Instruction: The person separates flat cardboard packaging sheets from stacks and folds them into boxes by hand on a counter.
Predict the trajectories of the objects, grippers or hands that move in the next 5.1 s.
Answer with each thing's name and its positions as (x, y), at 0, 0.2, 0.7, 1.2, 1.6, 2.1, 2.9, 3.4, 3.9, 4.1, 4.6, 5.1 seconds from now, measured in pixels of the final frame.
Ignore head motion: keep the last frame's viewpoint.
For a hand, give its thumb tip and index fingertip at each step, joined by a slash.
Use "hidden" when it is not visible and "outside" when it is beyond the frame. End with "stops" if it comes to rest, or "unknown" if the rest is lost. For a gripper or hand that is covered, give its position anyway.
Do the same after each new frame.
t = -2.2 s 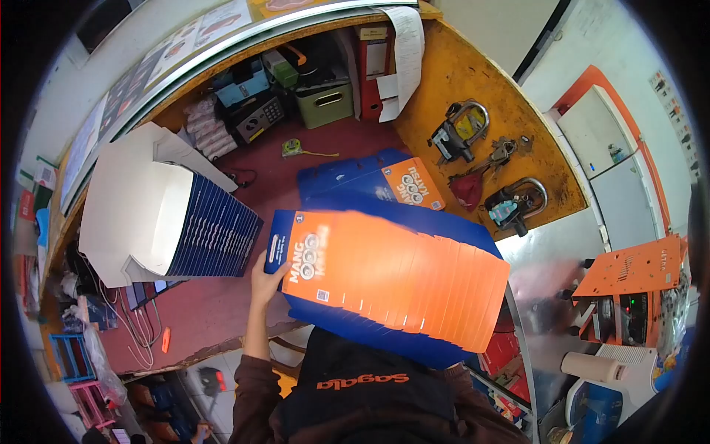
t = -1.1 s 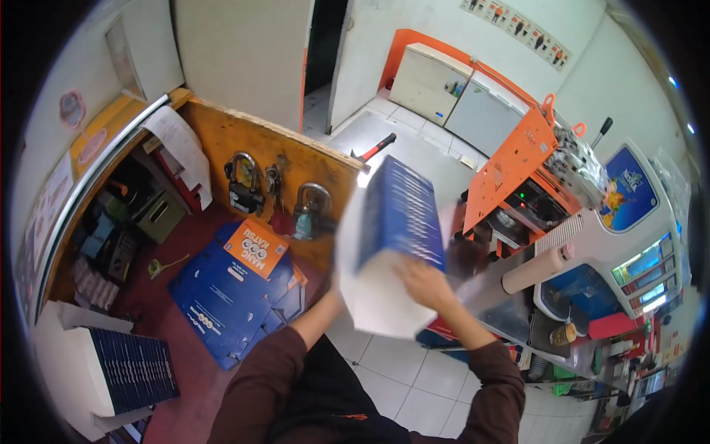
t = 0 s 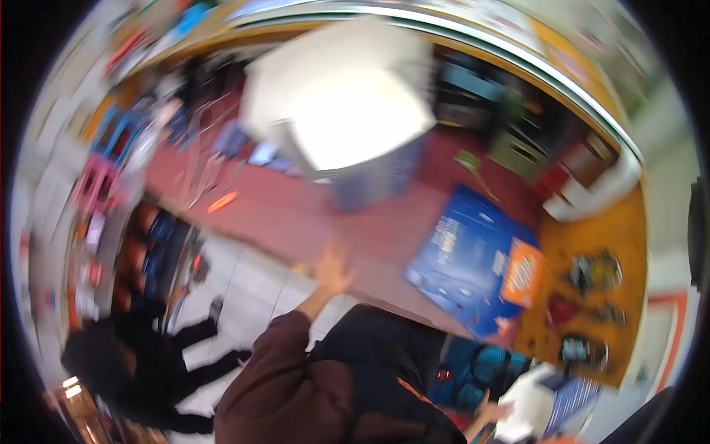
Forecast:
bunch of flat blue and orange cardboard sheets: (477, 261) (477, 261) (477, 261) (477, 261) (477, 261) (477, 261) (472, 257) (473, 266) (480, 279) (476, 261) stops
right hand: (487, 392)/(514, 403) (488, 378)/(521, 386) (489, 371)/(524, 375) (490, 389)/(523, 396) (486, 397)/(521, 402) (500, 399)/(518, 405) (490, 308)/(511, 302) (508, 311)/(521, 314) (536, 318)/(538, 317) (521, 306)/(525, 309) (515, 311)/(521, 311) (513, 313)/(520, 311)

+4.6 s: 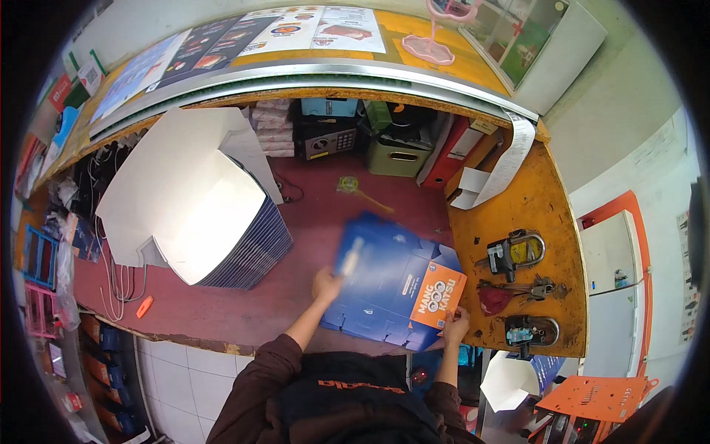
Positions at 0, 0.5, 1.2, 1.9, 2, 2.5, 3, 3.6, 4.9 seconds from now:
bunch of flat blue and orange cardboard sheets: (394, 283) (395, 280) (395, 284) (367, 322) (364, 333) (368, 326) (363, 331) (364, 328) (364, 322)
left hand: (344, 275)/(335, 275) (349, 271)/(336, 264) (320, 287)/(315, 275) (331, 292)/(294, 252) (332, 303)/(296, 261) (347, 308)/(309, 259) (345, 317)/(294, 267) (346, 313)/(296, 260) (347, 312)/(299, 259)
right hand: (449, 313)/(456, 310) (448, 314)/(455, 310) (449, 315)/(455, 307) (428, 355)/(439, 354) (416, 382)/(424, 370) (368, 331)/(367, 322) (360, 335)/(364, 325) (361, 329)/(363, 317) (360, 329)/(358, 313)

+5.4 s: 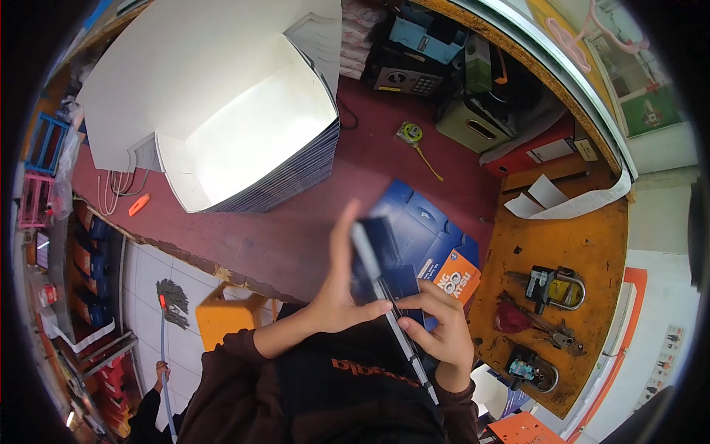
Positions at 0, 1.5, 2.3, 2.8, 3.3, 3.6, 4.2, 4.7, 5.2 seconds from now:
right hand: (398, 324)/(401, 304) (409, 310)/(412, 288) (395, 320)/(397, 302) (409, 309)/(405, 290) (392, 321)/(394, 298) stops

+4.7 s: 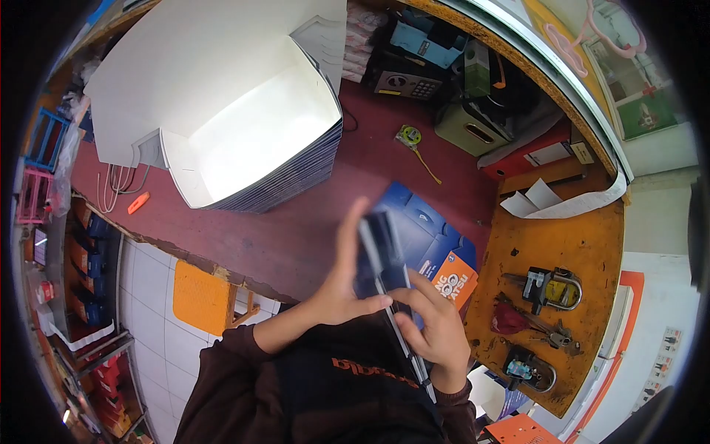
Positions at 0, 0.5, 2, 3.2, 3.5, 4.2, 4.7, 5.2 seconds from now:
left hand: (391, 299)/(356, 209) (390, 300)/(359, 209) (391, 301)/(362, 208) (391, 301)/(364, 208) (391, 300)/(366, 208) (397, 298)/(370, 207) stops
right hand: (398, 314)/(396, 298) (394, 315)/(397, 298) (405, 310)/(404, 294) (398, 314)/(398, 299) (405, 309)/(402, 296) (400, 309)/(400, 293) (411, 302)/(409, 288) (425, 295)/(422, 283)

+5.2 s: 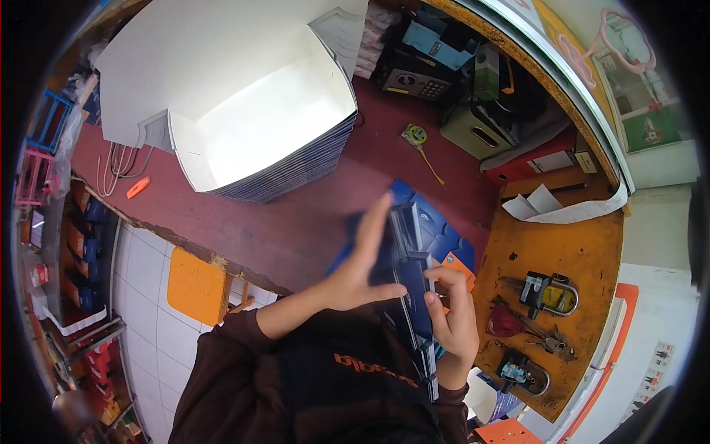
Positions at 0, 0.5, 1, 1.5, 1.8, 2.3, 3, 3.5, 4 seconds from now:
bunch of flat blue and orange cardboard sheets: (408, 289) (405, 286) (406, 286) (407, 287) (407, 287) (408, 288) (409, 288) (426, 292) (526, 285)
pile of flat blue and orange cardboard sheets: (433, 239) (433, 239) (433, 239) (433, 239) (433, 239) (433, 239) (433, 239) (433, 239) (414, 294)
right hand: (429, 292)/(425, 280) (408, 304)/(410, 290) (410, 304)/(413, 287) (413, 304)/(414, 289) (411, 305)/(414, 288) (413, 302)/(415, 288) (416, 300)/(419, 288) (461, 276)/(486, 237) (545, 298)/(564, 286)

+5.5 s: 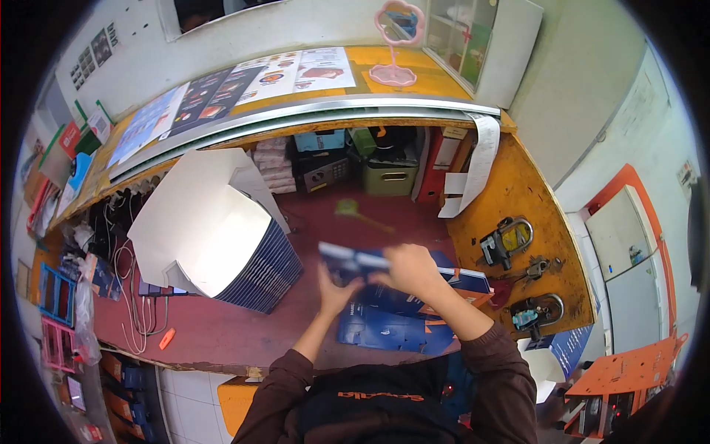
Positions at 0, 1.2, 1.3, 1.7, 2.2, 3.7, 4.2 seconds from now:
bunch of flat blue and orange cardboard sheets: (402, 280) (386, 279) (386, 280) (388, 276) (376, 276) (383, 291) (383, 286)
left hand: (360, 280)/(336, 259) (336, 280)/(319, 265) (336, 280)/(319, 263) (341, 284)/(324, 268) (343, 291)/(327, 275) (364, 324)/(348, 316) (363, 316)/(347, 320)
right hand: (374, 280)/(390, 260) (456, 295)/(461, 277) (456, 292)/(460, 275) (455, 288)/(471, 272) (365, 274)/(374, 232) (375, 309)/(388, 291) (390, 309)/(395, 304)

